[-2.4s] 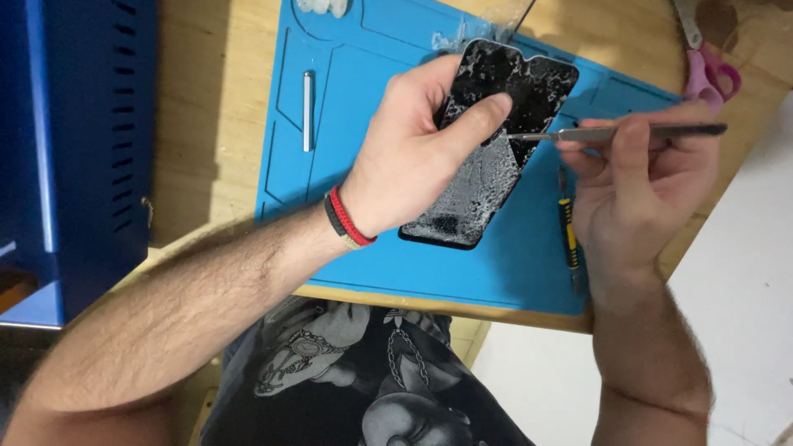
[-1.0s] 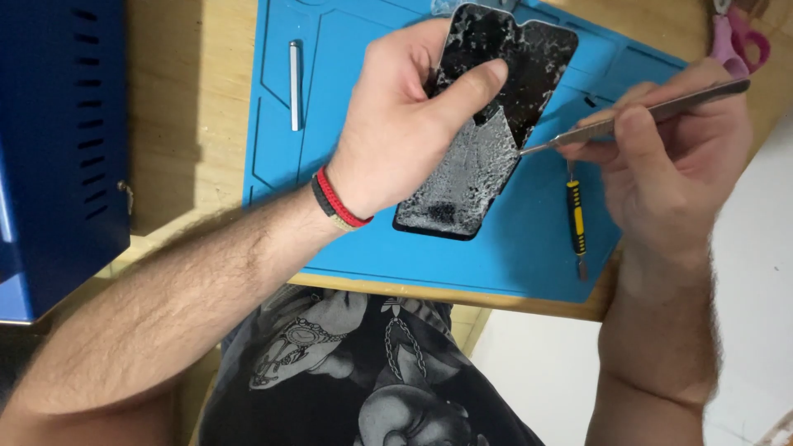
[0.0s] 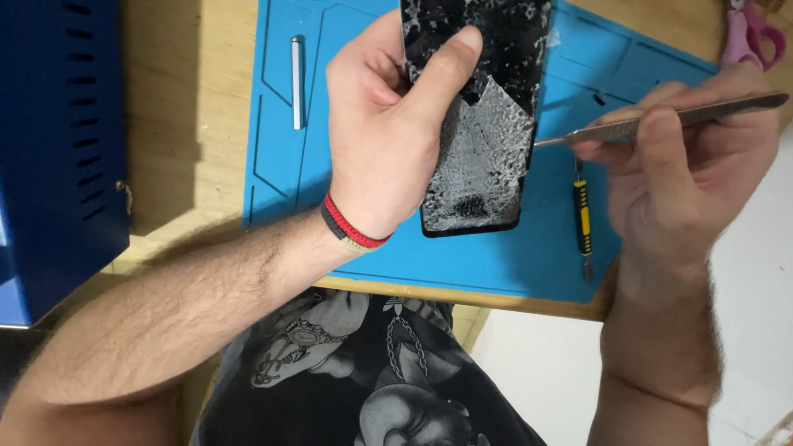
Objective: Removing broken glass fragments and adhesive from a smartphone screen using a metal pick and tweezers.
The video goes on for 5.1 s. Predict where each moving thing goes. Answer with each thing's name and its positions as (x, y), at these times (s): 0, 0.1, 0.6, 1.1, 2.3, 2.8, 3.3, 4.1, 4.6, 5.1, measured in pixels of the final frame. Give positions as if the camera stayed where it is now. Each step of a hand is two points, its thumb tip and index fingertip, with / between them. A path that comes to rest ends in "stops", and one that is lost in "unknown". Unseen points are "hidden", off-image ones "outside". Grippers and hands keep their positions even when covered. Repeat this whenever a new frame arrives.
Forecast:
cracked smartphone screen: (477, 105) (472, 102) (461, 93) (463, 91) (512, 132) (500, 126) (486, 116) (481, 115) (474, 106) (467, 96)
metal scalpel pick: (660, 121) (661, 120) (646, 130) (654, 129) (652, 136) (648, 143) (655, 142) (654, 144) (652, 139) (662, 135)
left hand: (466, 33)/(416, 89) (457, 27)/(415, 85) (430, 3)/(413, 54) outside/(414, 53) (527, 77)/(498, 117) (513, 57)/(456, 103) (497, 30)/(447, 72) (489, 18)/(414, 55) unknown
right hand: (658, 112)/(669, 104) (664, 111)/(675, 102) (665, 126)/(681, 115) (675, 124)/(690, 117) (671, 124)/(673, 117) (663, 130)/(667, 118) (661, 128)/(673, 115) (665, 132)/(676, 119) (677, 123)/(678, 116) (690, 119)/(687, 113)

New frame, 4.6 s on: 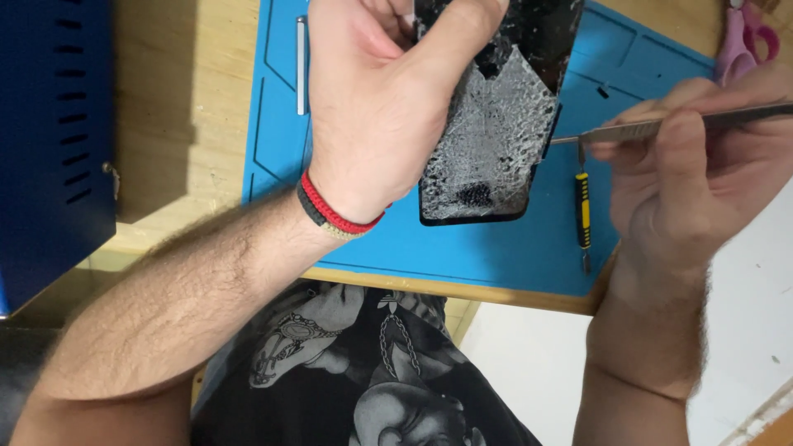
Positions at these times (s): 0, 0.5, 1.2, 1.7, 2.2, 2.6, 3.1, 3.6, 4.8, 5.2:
cracked smartphone screen: (494, 89) (487, 78) (488, 55) (514, 95) (518, 90) (517, 89) (467, 33) (474, 61) (538, 76) (506, 57)
metal scalpel pick: (675, 125) (683, 122) (770, 117) (679, 98) (639, 99) (639, 99) (639, 99) (587, 61) (624, 100) (727, 40)
peeled translucent glass fragment: hidden hidden hidden hidden (527, 121) (510, 143) (527, 196) hidden hidden hidden
right hand: (683, 116)/(684, 110) (696, 112)/(691, 107) outside/(782, 46) (596, 99)/(599, 96) (553, 120)/(579, 142) (520, 166)/(534, 188) (539, 227)/(555, 241) (564, 33)/(557, 21) (569, 88)/(585, 86) (675, 65)/(675, 30)

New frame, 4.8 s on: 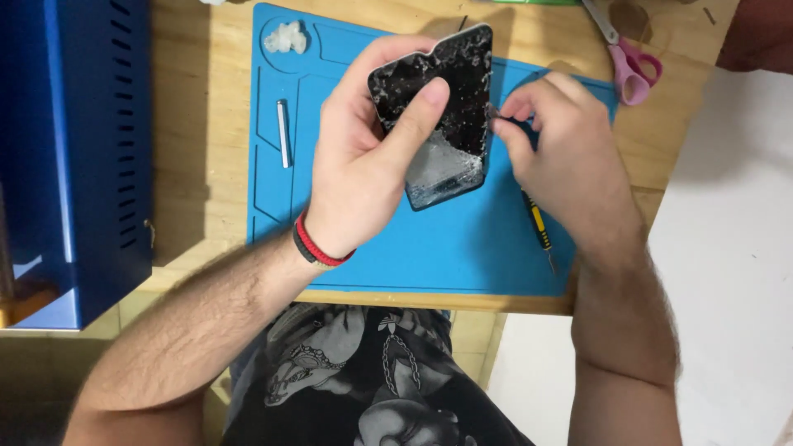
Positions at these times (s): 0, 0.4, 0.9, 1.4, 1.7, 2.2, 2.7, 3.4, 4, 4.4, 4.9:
cracked smartphone screen: (439, 119) (402, 111) (465, 148) (558, 97) (553, 79) (503, 105) (503, 105) (503, 105) (530, 87) (469, 71) (450, 121)
metal scalpel pick: (520, 126) (567, 78) (582, 130) (666, 86) (627, 68) (583, 146) (527, 28) (522, 113) (617, 129) (701, 143) (587, 132)
peeled translucent glass fragment: hidden hidden hidden hidden (421, 148) (482, 218) (449, 59) (453, 66) hidden hidden hidden
left hand: (439, 88)/(439, 55) (352, 34)/outside (437, 115)/(448, 28) (265, 22)/outside (524, 270)/(559, 226) (515, 294)/(521, 290) (512, 277)/(494, 288) (501, 287)/(480, 293) (511, 187)/(526, 130) (459, 126)/(447, 53) (383, 84)/(461, 70)
right hand: (499, 123)/(509, 119) (564, 96)/(557, 71) (502, 167)/(573, 147) (589, 126)/(651, 117) (574, 108)/(646, 101) (517, 165)/(565, 173) (468, 68)/(555, 78) (475, 155)/(550, 125) (505, 187)/(566, 135) outside/(699, 105) (571, 135)/(557, 130)

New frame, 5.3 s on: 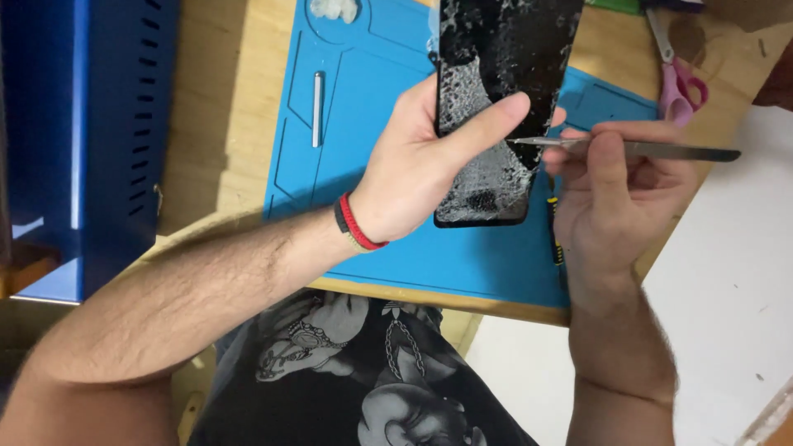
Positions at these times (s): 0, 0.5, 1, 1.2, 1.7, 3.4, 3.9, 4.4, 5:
cracked smartphone screen: (498, 99) (498, 116) (490, 112) (486, 111) (488, 119) (477, 127) (459, 100) (463, 105) (464, 108)
metal scalpel pick: (626, 147) (639, 152) (612, 144) (606, 145) (607, 142) (610, 154) (611, 146) (616, 143) (620, 146)
left hand: (517, 104)/(546, 89) (524, 115)/(530, 113) (513, 96)/(529, 98) (507, 92)/(520, 96) (512, 86)/(504, 67) (505, 89)/(499, 82) (486, 55)/(486, 68) (487, 72)/(500, 95) (520, 99)/(496, 103)
right hand: (610, 132)/(599, 129) (614, 130)/(594, 133) (588, 122)/(575, 136) (572, 124)/(565, 138) (566, 133)/(565, 145) (582, 143)/(579, 148) (577, 140)/(567, 148) (583, 133)/(570, 143) (575, 140)/(574, 142)

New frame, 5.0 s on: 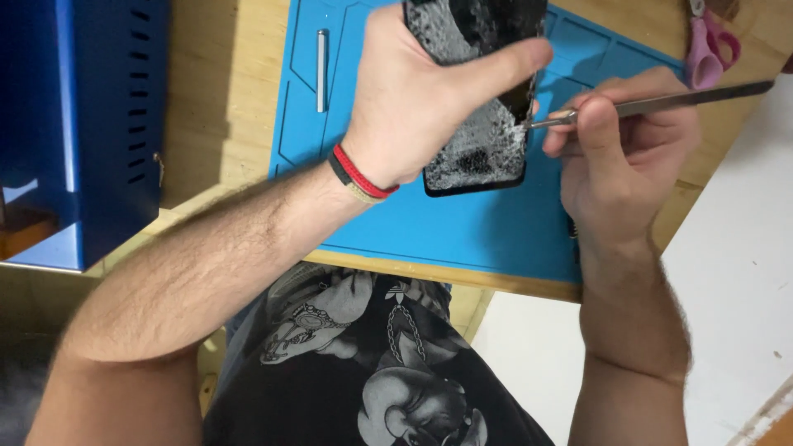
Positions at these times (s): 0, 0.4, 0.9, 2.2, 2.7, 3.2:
metal scalpel pick: (648, 105) (645, 102) (644, 105) (647, 101) (658, 110) (665, 182)
left hand: (542, 51)/(516, 56) (541, 37)/(531, 48) (518, 21)/(505, 17) unknown
right hand: (599, 100)/(597, 104) (595, 100)/(585, 110) (592, 100)/(592, 110) (605, 94)/(598, 108) (611, 106)/(608, 110) (624, 178)/(621, 162)

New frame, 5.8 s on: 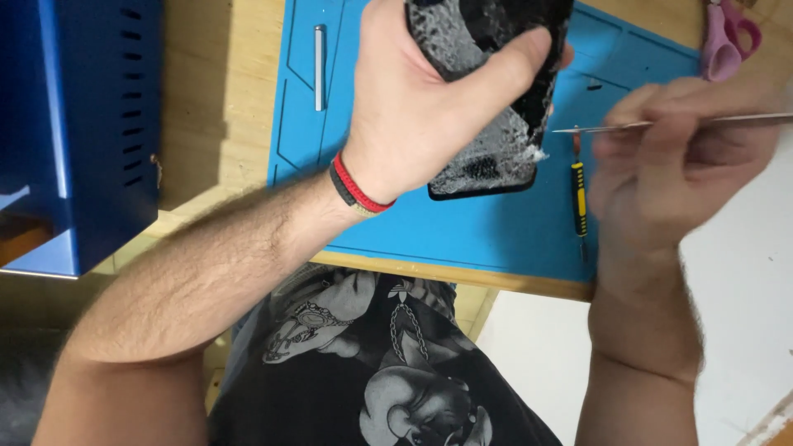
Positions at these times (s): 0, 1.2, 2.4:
cracked smartphone screen: (489, 79) (480, 80) (500, 108)
metal scalpel pick: (679, 124) (660, 109) (619, 119)
left hand: (542, 29)/(529, 45) (534, 16)/(525, 42) (538, 95)/(528, 54)
right hand: (676, 116)/(660, 110) (634, 118)/(626, 109) (566, 154)/(557, 149)

